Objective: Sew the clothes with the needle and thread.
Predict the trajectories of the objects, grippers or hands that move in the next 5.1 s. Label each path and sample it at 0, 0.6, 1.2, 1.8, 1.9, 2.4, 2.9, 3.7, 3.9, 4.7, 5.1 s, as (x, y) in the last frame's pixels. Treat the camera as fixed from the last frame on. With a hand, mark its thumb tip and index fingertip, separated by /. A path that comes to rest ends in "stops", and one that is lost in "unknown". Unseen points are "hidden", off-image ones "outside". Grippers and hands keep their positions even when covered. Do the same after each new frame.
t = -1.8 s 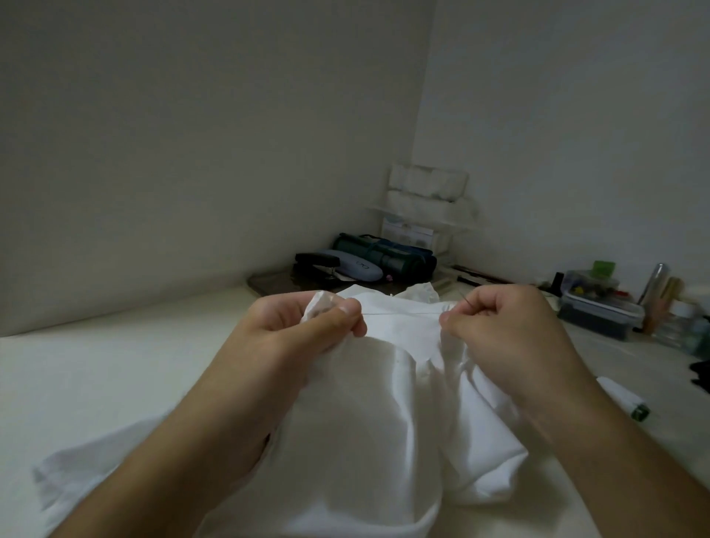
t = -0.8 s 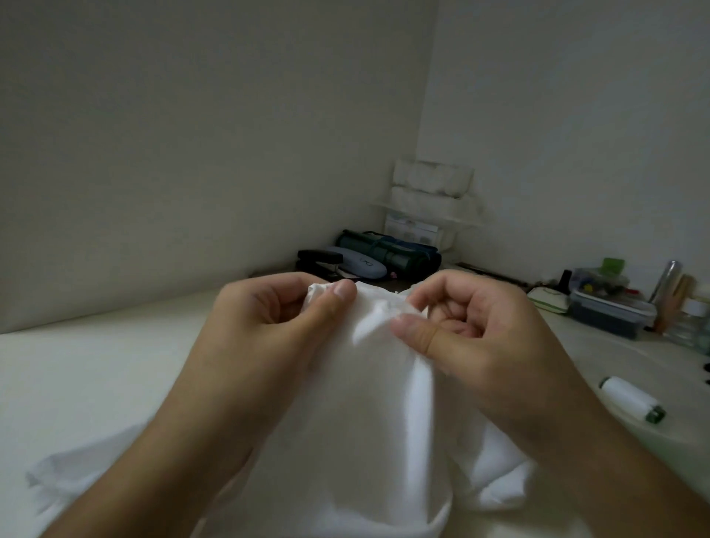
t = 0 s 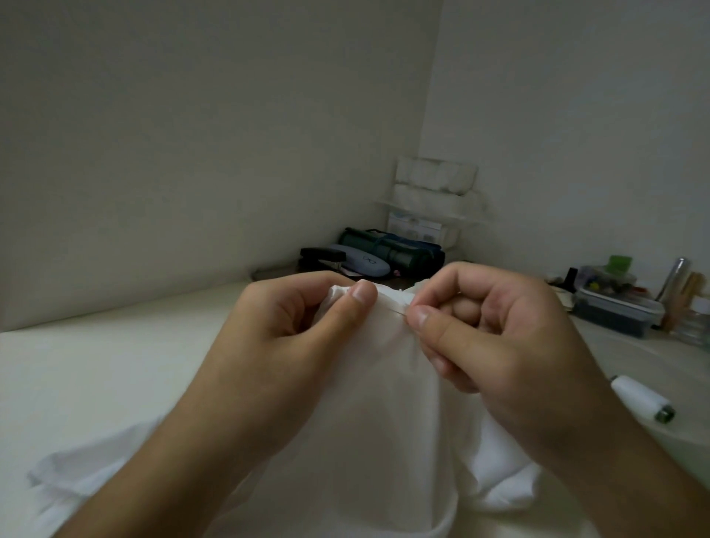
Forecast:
white garment: (372, 416) (370, 418) (370, 420) (377, 426) (377, 427) (380, 433) (377, 422) (376, 429) (377, 426) (374, 426) (372, 434)
sewing needle with white thread: (399, 313) (399, 315) (398, 320) (393, 325) (392, 326) (397, 327) (400, 321) (392, 321) (392, 322) (404, 312) (401, 311)
left hand: (382, 281)/(371, 330) (379, 286)/(376, 321) (376, 284)/(366, 325) (378, 310)/(379, 334) (379, 312)/(380, 336) (389, 322)/(388, 349) (370, 293)/(376, 321) (383, 314)/(390, 335) (376, 304)/(376, 322) (370, 303)/(377, 319) (388, 311)/(391, 347)
right hand: (413, 318)/(417, 331) (406, 321)/(411, 344) (407, 323)/(409, 348) (402, 326)/(418, 351) (400, 327)/(417, 351) (396, 327)/(414, 354) (403, 321)/(420, 347) (393, 326)/(397, 360) (396, 326)/(412, 364) (402, 304)/(431, 345) (409, 304)/(410, 343)

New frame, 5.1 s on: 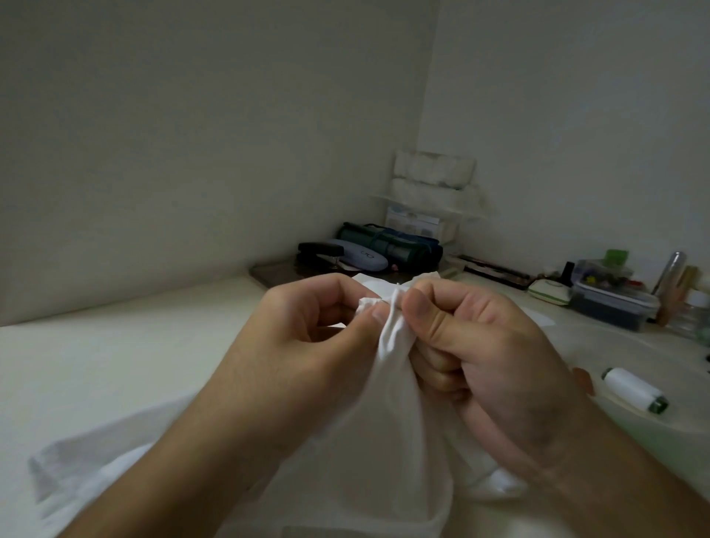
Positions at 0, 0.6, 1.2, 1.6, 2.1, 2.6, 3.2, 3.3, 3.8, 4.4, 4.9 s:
white garment: (368, 424) (368, 418) (364, 412) (371, 416) (384, 411) (388, 409) (376, 406) (376, 405) (371, 400) (372, 397) (365, 404)
sewing needle with white thread: (397, 303) (385, 296) (382, 302) (391, 324) (386, 317) (480, 242) (443, 293) (458, 291) (447, 283) (431, 272) (398, 284)
left hand: (384, 304)/(387, 339) (390, 312)/(403, 298) (360, 298)/(375, 296) (383, 314)/(394, 327) (405, 334)/(414, 358) (380, 327)/(385, 348) (341, 288)/(352, 307) (335, 282)/(345, 300) (340, 289)/(349, 262) (339, 271)/(329, 288) (339, 278)/(352, 293)
right hand: (405, 296)/(406, 335) (392, 287)/(378, 293) (403, 321)/(396, 295) (411, 297)/(404, 275) (384, 319)/(389, 317) (498, 243)/(495, 249) (444, 293)/(454, 305) (459, 288)/(471, 306) (397, 292)/(399, 267) (435, 276)/(439, 295) (406, 289)/(372, 265)

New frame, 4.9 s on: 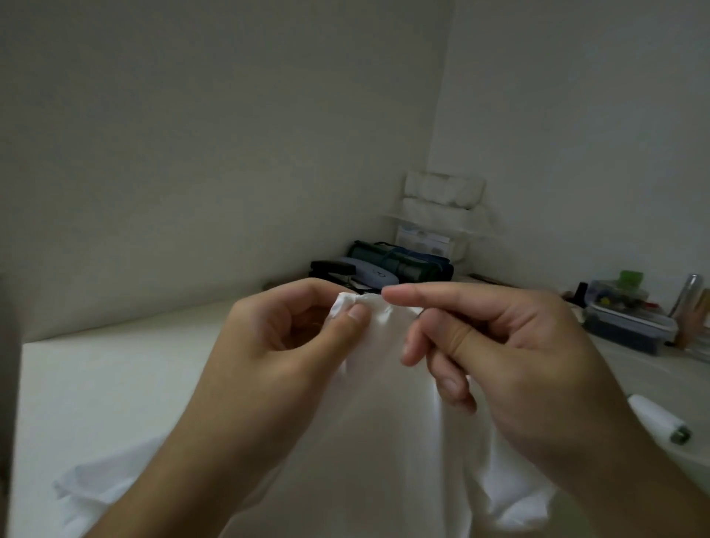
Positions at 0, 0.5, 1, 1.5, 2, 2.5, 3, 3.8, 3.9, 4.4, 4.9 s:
white garment: (386, 433) (385, 436) (387, 440) (388, 439) (387, 444) (388, 440) (385, 440) (388, 447) (389, 448) (393, 448) (402, 450)
sewing needle with white thread: (417, 313) (400, 331) (401, 337) (405, 335) (404, 342) (405, 337) (411, 338) (411, 338) (409, 340) (409, 358) (418, 350)
left hand: (361, 307)/(372, 321) (387, 320)/(390, 340) (383, 329)/(390, 340) (385, 327)/(386, 336) (392, 340)/(396, 349) (390, 329)/(386, 342) (378, 319)/(380, 346) (403, 336)/(419, 324) (407, 335)/(417, 341) (414, 347)/(415, 354) (419, 363)/(431, 374)
right hand: (425, 317)/(393, 295) (413, 344)/(434, 358) (415, 350)/(415, 358) (409, 342)/(427, 367) (411, 344)/(436, 373) (409, 338)/(434, 366) (418, 346)/(441, 367) (421, 324)/(412, 321) (420, 323)/(404, 324) (406, 325)/(400, 323) (412, 328)/(413, 335)

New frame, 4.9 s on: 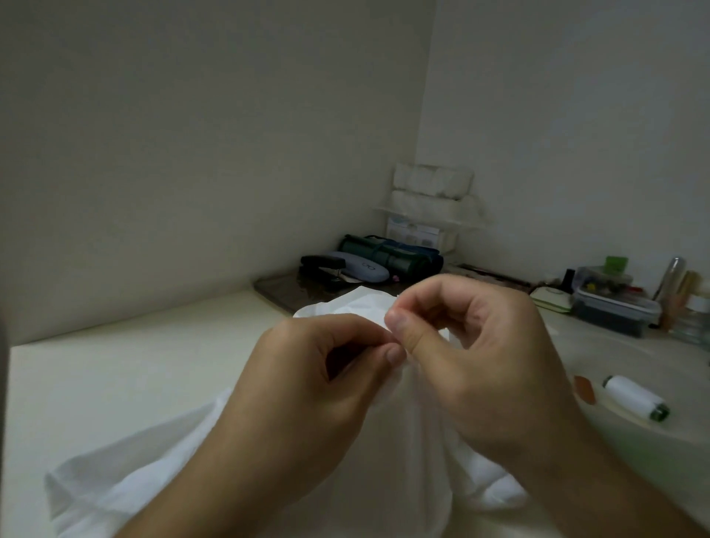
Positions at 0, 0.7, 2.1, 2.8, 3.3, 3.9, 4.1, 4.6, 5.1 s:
white garment: (383, 435) (379, 430) (377, 428) (374, 421) (364, 411) (343, 416) (314, 436) (340, 431) (340, 420)
sewing needle with white thread: (397, 337) (417, 356) (457, 286) (517, 243) hidden hidden hidden hidden (469, 258)
left hand: (398, 350)/(411, 360) (374, 331)/(385, 348) (361, 326)/(371, 345) (321, 306)/(333, 320) (302, 295)/(308, 276) (285, 282)/(301, 291) (277, 275)/(294, 285) (300, 289)/(310, 307) (305, 285)/(319, 304)
right hand: (392, 316)/(392, 323) (436, 287)/(449, 249) (476, 273)/(461, 279) (522, 238)/(519, 260) (526, 262)/(515, 246) (442, 294)/(396, 246) (350, 391)/(334, 346) (454, 343)/(458, 352) (483, 252)/(479, 266)

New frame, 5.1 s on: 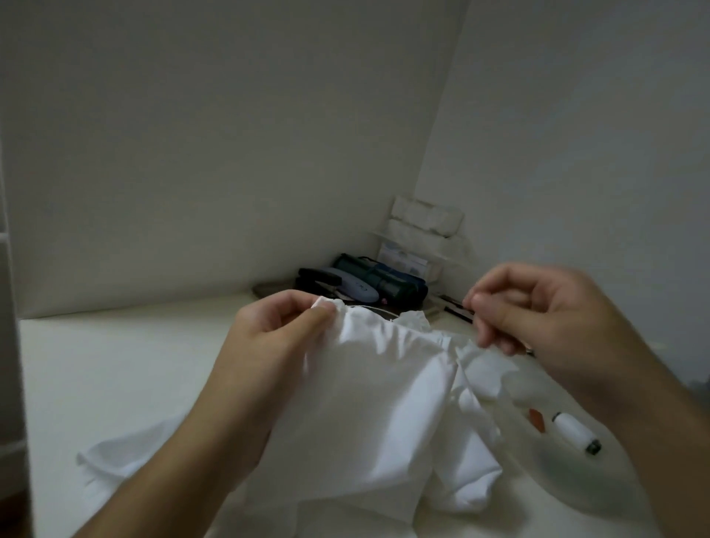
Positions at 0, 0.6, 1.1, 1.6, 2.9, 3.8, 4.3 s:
white garment: (349, 422) (344, 420) (331, 405) (342, 411) (347, 431) (363, 427) (364, 428)
sewing needle with white thread: (466, 304) (407, 303) (350, 302) (358, 318) (357, 307) (376, 353) (377, 308)
left hand: (332, 306)/(340, 323) (316, 297)/(328, 311) (323, 295)/(339, 312) (344, 297)/(335, 320) (361, 323)/(375, 325) (371, 333)/(375, 342) (367, 335)/(375, 345)
right hand: (477, 301)/(474, 312) (422, 314)/(418, 339) (355, 316)/(349, 336) (366, 334)/(363, 353) (368, 310)/(372, 319) (367, 307)/(363, 314) (385, 284)/(379, 295)

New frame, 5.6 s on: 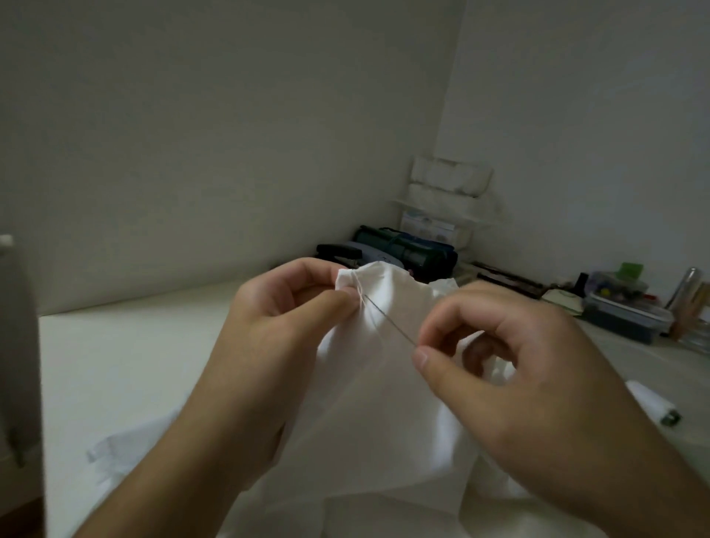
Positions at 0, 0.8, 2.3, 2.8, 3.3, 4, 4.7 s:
white garment: (372, 410) (353, 436) (370, 420) (371, 421) (371, 421) (366, 434) (362, 444)
sewing needle with white thread: (393, 323) (360, 334) (422, 295) (400, 323) (419, 304) (402, 330) (378, 361)
left hand: (358, 296)/(366, 308) (355, 287)/(365, 301) (351, 305)/(383, 297) (363, 303)/(386, 300) (373, 307)/(389, 299) (368, 311)/(391, 300) (397, 307)/(396, 320)
right hand: (414, 355)/(424, 367) (335, 367)/(357, 384) (455, 309)/(448, 317) (418, 343)/(425, 348) (430, 335)/(429, 339) (403, 368)/(403, 374) (387, 392)/(381, 400)

